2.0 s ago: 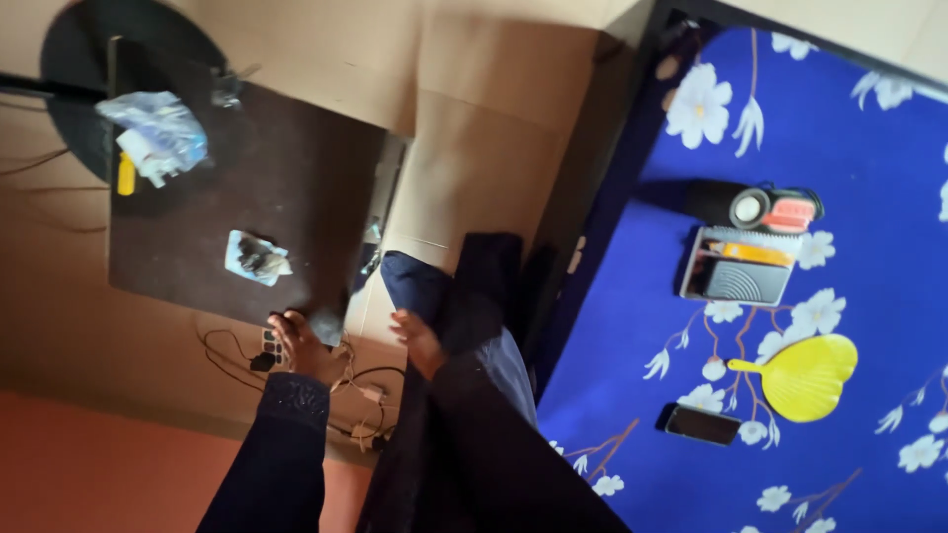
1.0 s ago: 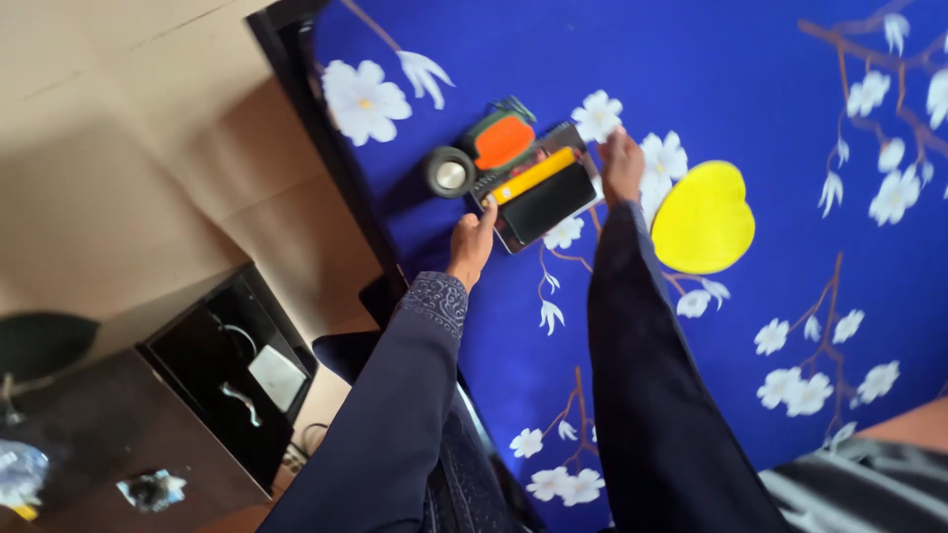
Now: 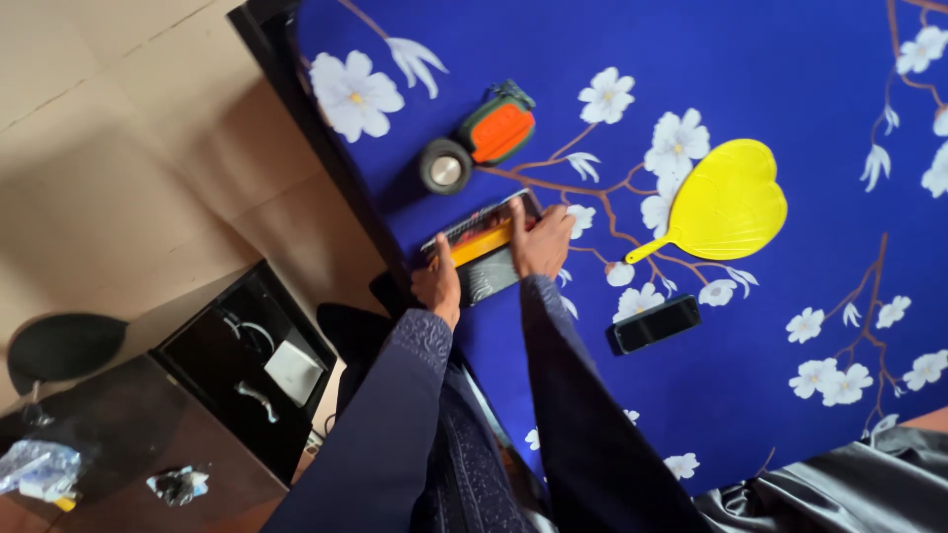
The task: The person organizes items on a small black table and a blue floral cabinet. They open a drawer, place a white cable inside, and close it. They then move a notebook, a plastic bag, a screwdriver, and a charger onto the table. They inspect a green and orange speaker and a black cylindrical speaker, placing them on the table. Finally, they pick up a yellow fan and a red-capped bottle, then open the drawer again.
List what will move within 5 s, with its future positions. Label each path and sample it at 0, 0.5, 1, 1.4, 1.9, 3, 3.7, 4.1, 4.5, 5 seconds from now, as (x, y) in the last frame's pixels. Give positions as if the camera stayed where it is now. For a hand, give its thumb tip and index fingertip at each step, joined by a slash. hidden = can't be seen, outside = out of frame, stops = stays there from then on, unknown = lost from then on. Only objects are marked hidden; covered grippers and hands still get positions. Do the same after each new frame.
spiral notebook: (476, 228) (281, 365) (76, 481) (75, 480) (73, 467) (20, 511) stops
long orange box: (481, 243) (305, 374) (122, 476) (108, 470) (103, 460) (38, 506) stops
black power bank: (490, 274) (333, 387) (157, 474) (141, 467) (140, 456) (76, 473) stops
crumpled clear plastic bag: (38, 468) (38, 468) (38, 468) (38, 468) (38, 468) (38, 468) outside outside outside outside
left hand: (442, 237)/(435, 272) (283, 387)/(324, 397) (138, 484)/(222, 439) (150, 461)/(228, 440) (177, 448)/(233, 438) (122, 484)/(127, 489) outside outside outside outside
right hand: (511, 202)/(543, 217) (287, 329)/(335, 316) (60, 438)/(92, 387) (61, 425)/(91, 385) (73, 401)/(107, 382) (204, 363)/(203, 346) (284, 362)/(275, 358) (77, 475)/(92, 475) (187, 501)/(155, 492) (200, 483)/(184, 484)

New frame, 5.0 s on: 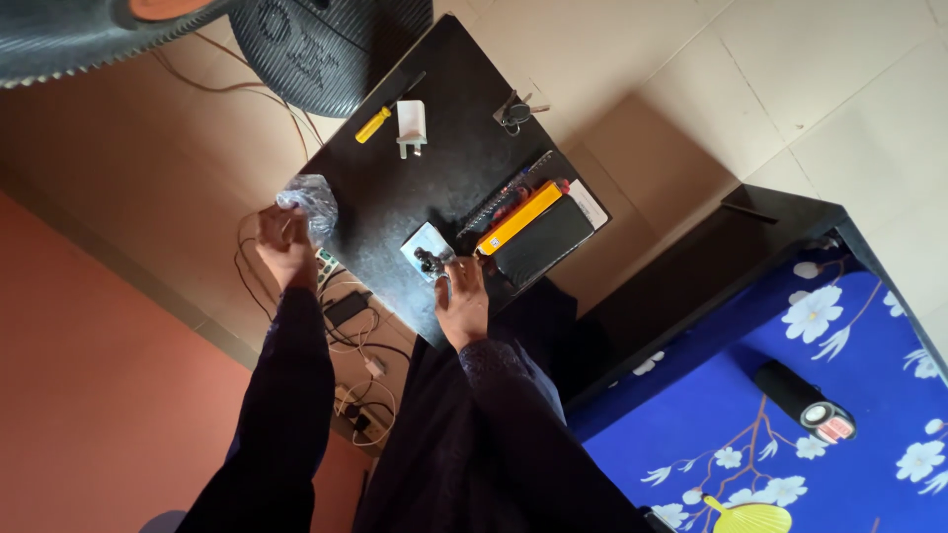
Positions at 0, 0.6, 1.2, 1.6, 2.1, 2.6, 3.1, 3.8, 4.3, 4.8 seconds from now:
white plug charger: (412, 123) (412, 123) (412, 123) (412, 123) (412, 123) (411, 129) (427, 243) (415, 283) (508, 304) (605, 206)
keys with black fob: (517, 113) (517, 113) (517, 113) (526, 134) (506, 199) (488, 262) (498, 270) (511, 271) (532, 297) (532, 297)
dark bunch of keys: (432, 264) (438, 274) (410, 260) stops
left hand: (307, 207)/(298, 209) (311, 210)/(293, 195) (324, 216)/(292, 201) (309, 227)/(275, 214) (439, 165)/(385, 121) (419, 148)/(406, 107) (441, 255)/(415, 224) (430, 295)/(404, 267) (506, 324)/(502, 286) (510, 242)/(496, 209)
right hand: (441, 278)/(444, 269) (453, 282)/(441, 263) (504, 140)/(526, 129) (506, 152)/(512, 158) (476, 291)/(479, 299) (474, 278)/(471, 262) (490, 278)/(489, 286) (496, 277)/(494, 285) (490, 311)/(504, 286) (588, 217)/(615, 207)

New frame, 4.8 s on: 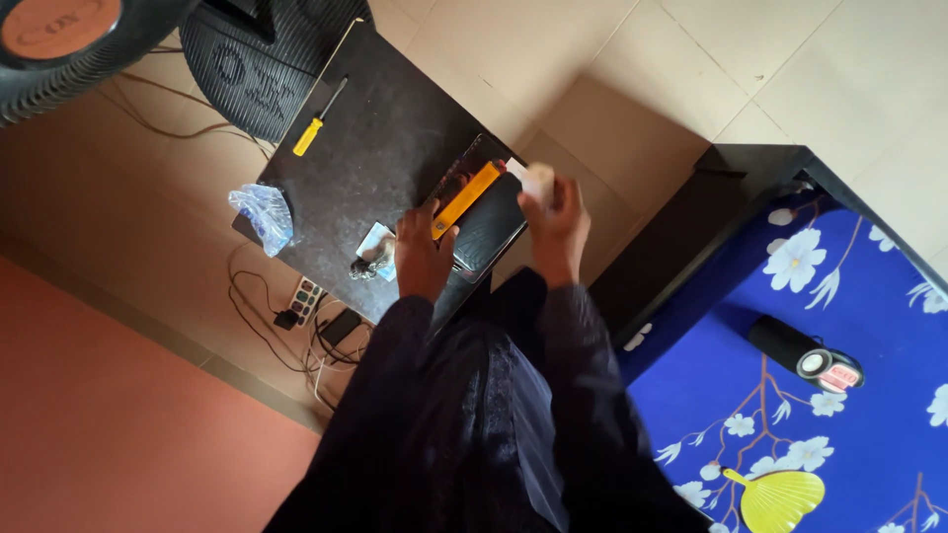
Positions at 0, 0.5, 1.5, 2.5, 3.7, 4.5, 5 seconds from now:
white plug charger: (536, 181) (499, 147) (500, 151) (504, 155) (493, 153) stops
left hand: (457, 232)/(438, 202) (448, 234)/(438, 217) (446, 232)/(443, 211) (445, 235)/(440, 216) (454, 201)/(439, 163) (471, 200)/(477, 139) (475, 198)/(481, 136)
right hand: (519, 194)/(548, 180) (500, 165)/(505, 134) (502, 171)/(509, 150) (516, 165)/(503, 138) (533, 218)/(558, 204) (486, 239)/(540, 196) (485, 239)/(535, 194)

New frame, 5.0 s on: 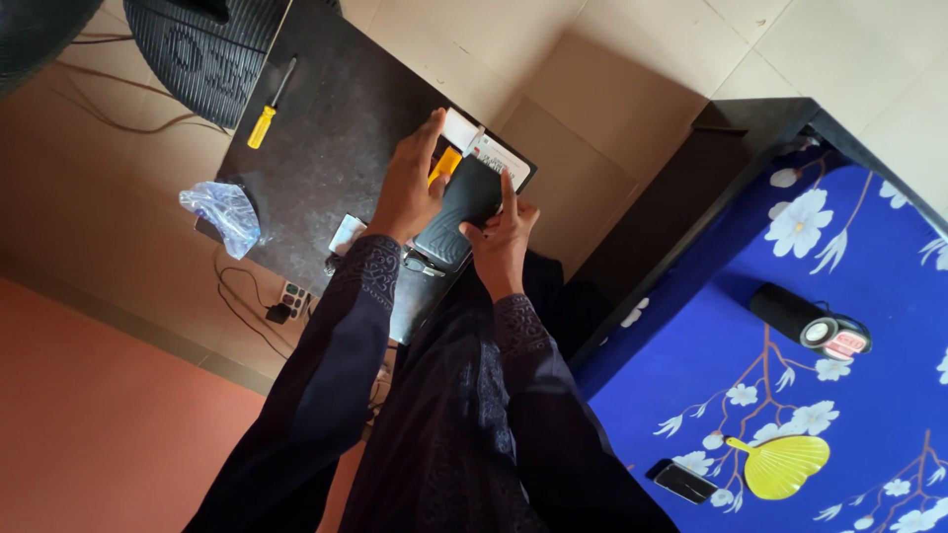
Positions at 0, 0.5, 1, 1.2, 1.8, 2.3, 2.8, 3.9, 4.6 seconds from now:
long orange box: (446, 166) (446, 165) (431, 192) (433, 191) (439, 188) (435, 188) (436, 186) (436, 186) (438, 193)
left hand: (446, 182)/(444, 113) (444, 178)/(443, 113) (405, 259)/(385, 239) (413, 249)/(398, 231) (413, 237)/(403, 224) (417, 241)/(392, 215) (414, 231)/(406, 207) (409, 249)/(390, 224) (401, 237)/(397, 215)
right hand: (461, 225)/(510, 173) (461, 211)/(518, 171) (457, 129)/(457, 112) (463, 136)/(462, 112) (464, 138)/(464, 112) (476, 206)/(512, 174) (477, 206)/(509, 169) (474, 121)/(478, 92) (463, 137)/(462, 117)

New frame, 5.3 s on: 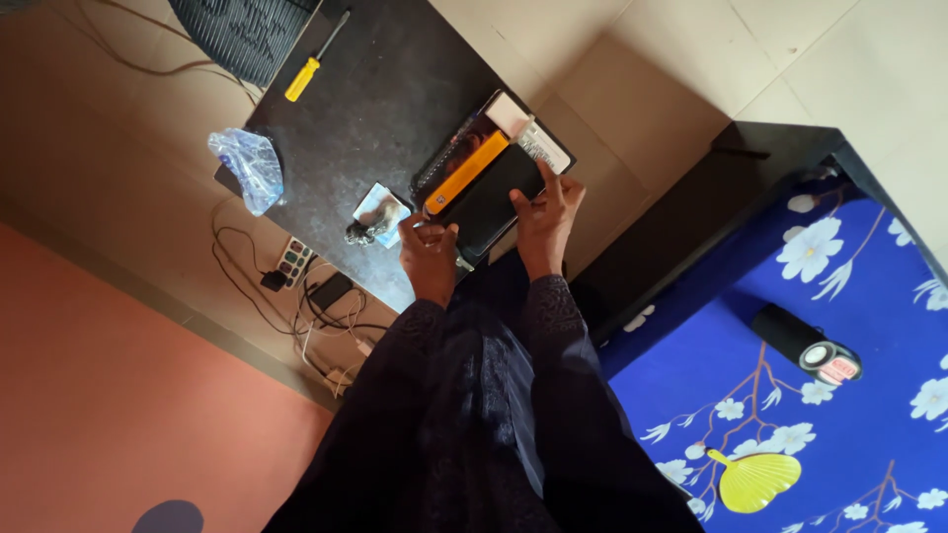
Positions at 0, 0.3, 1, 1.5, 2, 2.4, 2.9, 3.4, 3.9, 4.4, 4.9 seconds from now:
keys with black fob: (462, 262) (462, 262) (462, 262) (462, 262) (435, 248) (477, 255) (474, 189) (454, 256) (391, 263) (378, 236) (382, 254)
dark bunch of keys: (360, 232) (360, 232) (360, 232) (360, 232) (360, 232) (360, 232) (366, 232) (348, 265) (375, 263) (350, 238) (379, 237)
left hand: (453, 225)/(423, 217) (454, 229)/(424, 215) (436, 208)/(432, 197) (423, 261)/(419, 246) (428, 262)/(433, 254) (386, 285)/(395, 273) (383, 243)/(352, 211) (363, 248)/(352, 257) (391, 244)/(377, 252) (375, 225)/(345, 229) (451, 251)/(415, 241)
right hand: (510, 188)/(542, 162) (518, 188)/(550, 163) (511, 112)/(516, 99) (486, 260)/(485, 267) (439, 248)/(441, 249) (479, 249)/(495, 266) (477, 193)/(478, 173) (464, 255)/(453, 246) (403, 268)/(396, 252) (501, 303)/(497, 283) (770, 408)/(791, 412)

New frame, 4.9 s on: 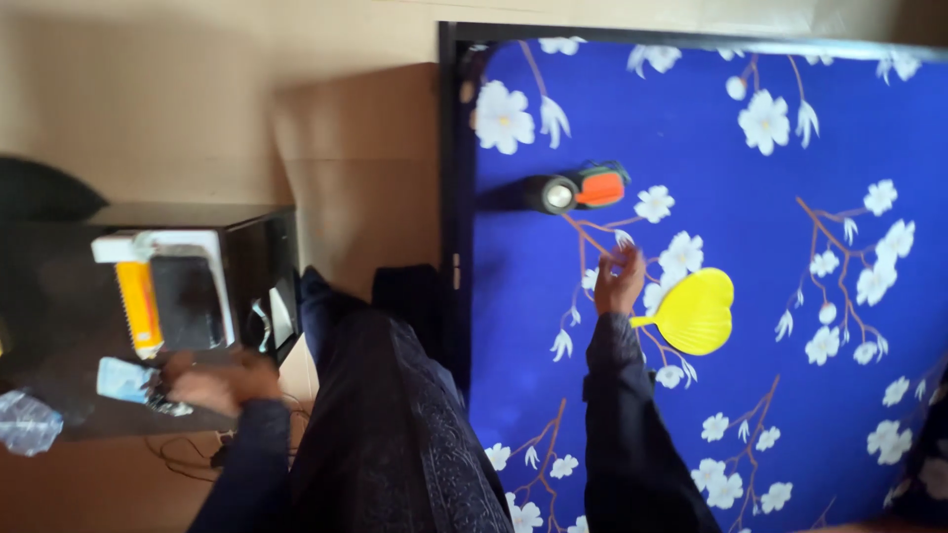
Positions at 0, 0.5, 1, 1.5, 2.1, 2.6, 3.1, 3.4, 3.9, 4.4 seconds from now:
green and orange speaker: (600, 187) (605, 177) (601, 181) (643, 241) (506, 215) (505, 238) (521, 219) (532, 224) (550, 221) (483, 241)
left hand: (231, 353)/(176, 374) (569, 221)/(564, 159) (557, 212)/(571, 168) (604, 281)/(608, 180) (472, 192)/(501, 208) (462, 223)/(501, 264) (471, 189)/(510, 236) (485, 193)/(515, 256) (506, 197)/(543, 247) (441, 222)/(482, 250)
right hand: (608, 255)/(619, 246) (579, 197)/(625, 157) (573, 196)/(622, 159) (688, 254)/(645, 233) (560, 218)/(535, 235) (522, 261)/(537, 276) (537, 257)/(537, 238) (561, 237)/(561, 235) (604, 214)/(602, 182) (503, 304)/(506, 262)

